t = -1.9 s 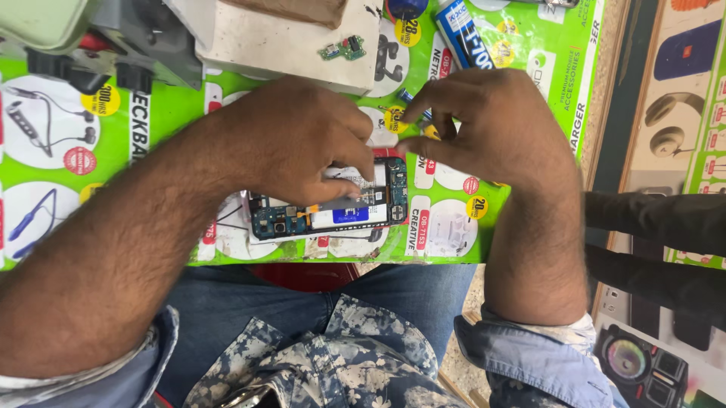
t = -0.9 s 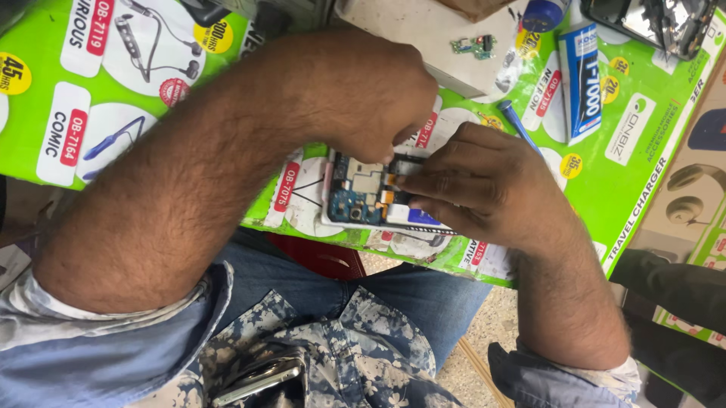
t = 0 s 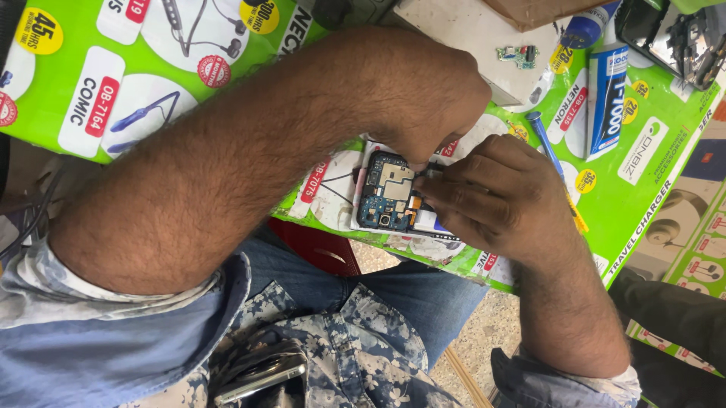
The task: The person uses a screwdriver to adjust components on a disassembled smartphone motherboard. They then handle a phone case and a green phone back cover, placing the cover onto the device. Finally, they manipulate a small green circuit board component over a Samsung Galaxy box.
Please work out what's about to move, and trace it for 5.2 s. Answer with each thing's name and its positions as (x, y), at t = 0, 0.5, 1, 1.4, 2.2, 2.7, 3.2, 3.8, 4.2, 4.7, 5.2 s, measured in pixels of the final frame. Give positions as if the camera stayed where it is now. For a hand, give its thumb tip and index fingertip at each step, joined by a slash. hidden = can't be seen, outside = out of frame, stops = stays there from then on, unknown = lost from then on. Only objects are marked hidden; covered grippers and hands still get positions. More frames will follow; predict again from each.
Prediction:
left hand: (406, 156)/(421, 134) (402, 150)/(417, 132) (404, 153)/(421, 130) (411, 143)/(423, 119) (407, 157)/(419, 125) (405, 148)/(418, 119) (408, 157)/(423, 126) (411, 159)/(423, 136) (412, 157)/(435, 141) (407, 158)/(426, 139) (415, 166)/(430, 150)
right hand: (439, 203)/(425, 186) (430, 190)/(430, 186) (430, 184)/(432, 185) (432, 205)/(424, 188) (439, 185)/(431, 178) (433, 181)/(430, 169) (442, 210)/(427, 197) (442, 203)/(427, 203) (445, 204)/(424, 199) (440, 222)/(416, 208) (518, 193)/(511, 178)

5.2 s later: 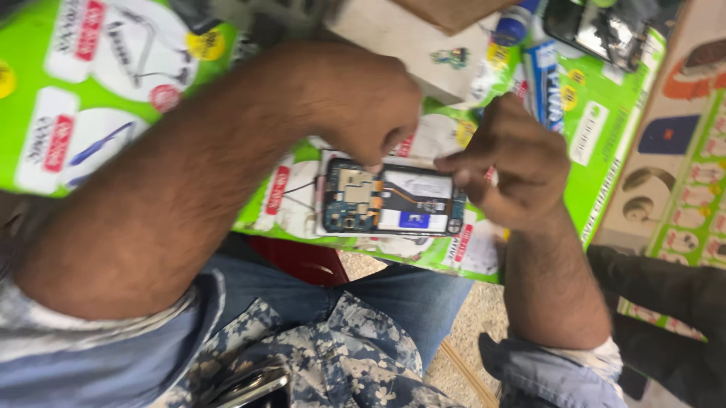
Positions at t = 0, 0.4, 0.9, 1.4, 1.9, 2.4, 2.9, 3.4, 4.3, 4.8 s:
disassembled smartphone: (395, 198) (398, 201) (397, 200) (393, 201) (387, 195) (385, 199) (384, 201) (382, 200) (380, 201) (388, 201)
left hand: (366, 165)/(379, 148) (367, 154)/(372, 153) (435, 179)/(455, 164) (419, 180)/(439, 174) (406, 185)/(416, 172) (409, 202)/(426, 197) (412, 215)/(425, 198) (420, 213)/(443, 200) (420, 212)/(416, 194) (417, 183)/(427, 170)
right hand: (457, 175)/(449, 162) (472, 165)/(485, 149) (475, 218)/(473, 183) (477, 221)/(473, 188) (466, 212)/(456, 200) (468, 210)/(468, 185) (462, 212)/(463, 185) (462, 212)/(461, 184) (461, 215)/(459, 189) (461, 216)/(456, 203)

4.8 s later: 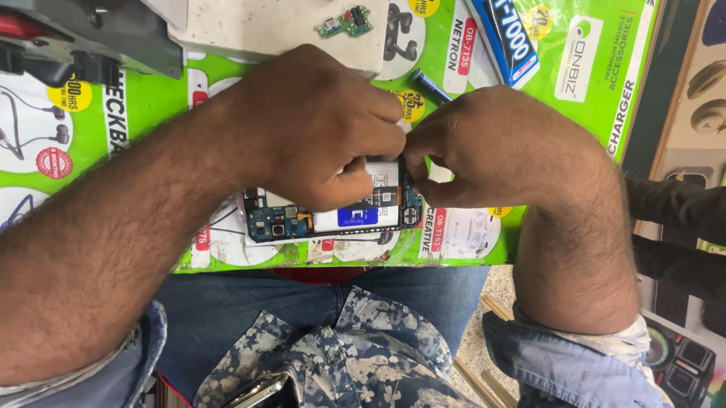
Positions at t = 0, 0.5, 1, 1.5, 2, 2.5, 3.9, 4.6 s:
left hand: (357, 174)/(367, 156) (375, 178)/(402, 162) (381, 194)/(381, 183) (380, 188)/(386, 177) (384, 194)/(396, 185) (380, 192)/(386, 181) (370, 194)/(370, 184) (372, 192)/(371, 183)
right hand: (428, 193)/(421, 178) (452, 190)/(439, 161) (445, 178)/(435, 153) (425, 195)/(431, 162) (426, 190)/(436, 160) (427, 187)/(436, 158) (471, 205)/(412, 194) (470, 201)/(420, 191)

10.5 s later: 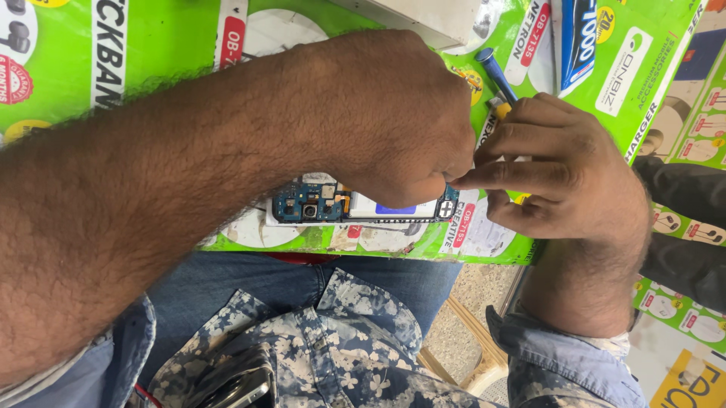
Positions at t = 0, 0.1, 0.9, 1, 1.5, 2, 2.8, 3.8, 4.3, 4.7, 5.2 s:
disassembled smartphone: (368, 182) (368, 181) (364, 181) (364, 181) (362, 141) (340, 137) (350, 133) (356, 128) (361, 127) stops
left hand: (421, 183)/(412, 175) (420, 179)/(413, 173) (414, 174)/(394, 165) (416, 186)/(422, 158) (362, 227)/(401, 184) (392, 235)/(412, 193) (401, 202)/(389, 197) (409, 198)/(398, 178) (396, 205)/(395, 182) (394, 213)/(390, 187) (400, 221)/(404, 188)
right hand: (494, 194)/(466, 181) (493, 194)/(466, 183) (496, 188)/(463, 179) (497, 182)/(463, 182) (476, 149)/(488, 125) (487, 138)/(496, 125) (476, 225)/(450, 213) (485, 228)/(442, 211) (482, 238)/(444, 216) (487, 233)/(444, 210) (492, 232)/(457, 213)

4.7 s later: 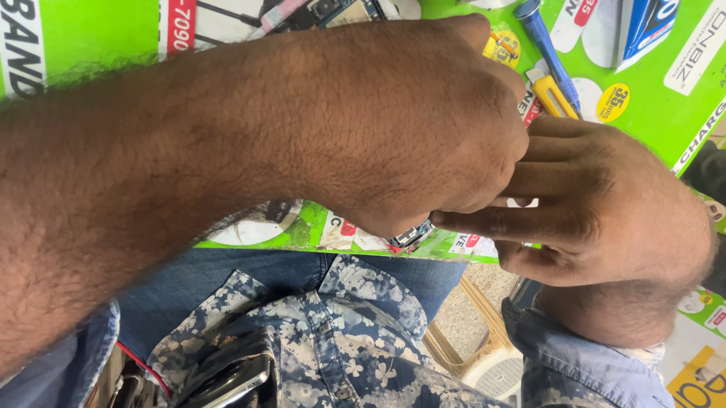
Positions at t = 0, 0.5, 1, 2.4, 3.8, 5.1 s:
disassembled smartphone: (370, 121) (371, 122) (353, 120) (356, 129) (356, 130) (354, 136)
left hand: (399, 219)/(396, 191) (406, 229)/(413, 192) (393, 210)/(378, 187) (360, 236)/(363, 203) (381, 177)/(363, 143) (403, 181)/(394, 149)
right hand: (509, 246)/(458, 220) (516, 246)/(474, 224) (524, 217)/(477, 215) (523, 208)/(495, 197) (520, 203)/(472, 200) (472, 221)/(446, 197)

